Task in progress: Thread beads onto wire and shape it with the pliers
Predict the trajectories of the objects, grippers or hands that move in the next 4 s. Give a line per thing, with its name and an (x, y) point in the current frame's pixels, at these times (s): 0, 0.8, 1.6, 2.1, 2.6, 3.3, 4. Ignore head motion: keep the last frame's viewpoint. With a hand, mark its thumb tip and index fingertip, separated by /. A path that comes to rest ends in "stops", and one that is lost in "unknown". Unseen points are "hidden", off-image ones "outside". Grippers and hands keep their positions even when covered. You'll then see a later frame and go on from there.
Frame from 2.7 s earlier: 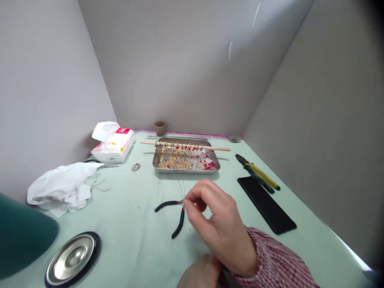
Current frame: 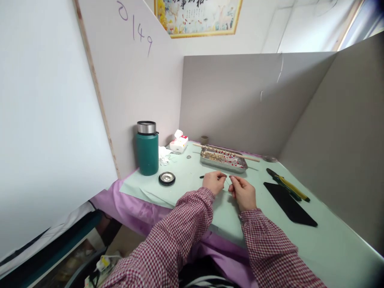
left hand: (225, 178)/(227, 178) (223, 174)/(224, 176) (233, 178)/(230, 181) (231, 176)/(228, 180) (232, 181)/(229, 183) stops

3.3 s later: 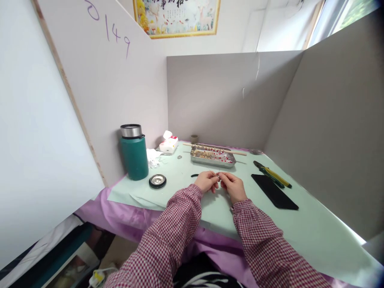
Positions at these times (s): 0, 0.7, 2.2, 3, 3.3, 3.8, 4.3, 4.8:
round steel bottle lid with black rim: (158, 181) (158, 181) hidden (158, 181) (158, 181) (167, 183) (207, 232) hidden
left hand: (220, 179)/(218, 181) (221, 179)/(219, 182) (170, 181)/(173, 182) (163, 191)/(153, 174) (164, 187)/(155, 172) (169, 193)/(163, 168) (201, 269)/(203, 180) outside/(250, 235)

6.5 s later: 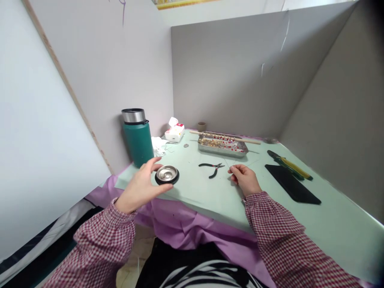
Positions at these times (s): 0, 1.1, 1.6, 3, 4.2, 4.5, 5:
round steel bottle lid with black rim: (167, 175) (159, 171) stops
left hand: (170, 184)/(162, 158) (205, 171)/(199, 179) (236, 168)/(233, 171) (239, 175)/(233, 177) (236, 174)/(230, 176) (235, 172)/(229, 174) (230, 166)/(226, 171)
right hand: (230, 167)/(231, 169) (232, 165)/(232, 168) (232, 164)/(232, 167) (241, 162)/(239, 163) (240, 163)/(239, 162) (241, 162)/(239, 161) (235, 165)/(231, 161)

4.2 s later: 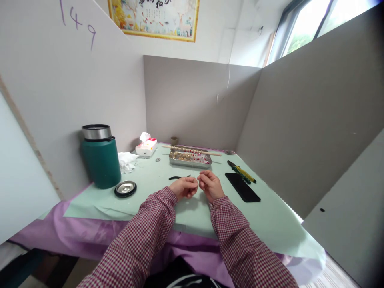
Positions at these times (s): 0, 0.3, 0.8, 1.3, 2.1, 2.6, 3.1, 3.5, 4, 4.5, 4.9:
round steel bottle lid with black rim: (125, 189) (125, 189) (125, 189) (125, 189) (125, 189) (125, 189) (125, 189) (125, 189) (138, 191) (169, 269) hidden
left hand: (198, 184)/(194, 187) (198, 183)/(194, 186) (195, 178)/(191, 182) (198, 182)/(194, 185) (195, 177)/(195, 184) (189, 177)/(190, 183) (135, 191)/(119, 178) (133, 191)/(119, 179) (142, 200)/(136, 174) outside/(184, 206) unknown
right hand: (201, 174)/(201, 174) (202, 174)/(201, 173) (198, 177)/(195, 173) (198, 175)/(195, 178) (195, 178)/(194, 178) (198, 176)/(197, 176) stops

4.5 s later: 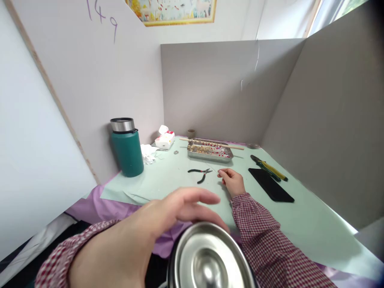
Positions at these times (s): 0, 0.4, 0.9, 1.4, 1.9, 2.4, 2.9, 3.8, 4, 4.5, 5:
round steel bottle lid with black rim: (210, 268) hidden hidden hidden (170, 193) (138, 182) stops

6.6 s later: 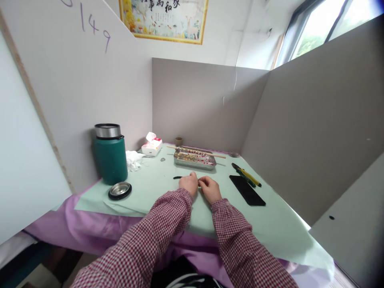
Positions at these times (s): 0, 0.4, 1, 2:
small black-handled pliers: (181, 178) (198, 175) (205, 178) (202, 177)
right hand: (200, 182)/(198, 183) (200, 178)/(199, 173) (202, 178)/(199, 175) (201, 178)/(198, 182)

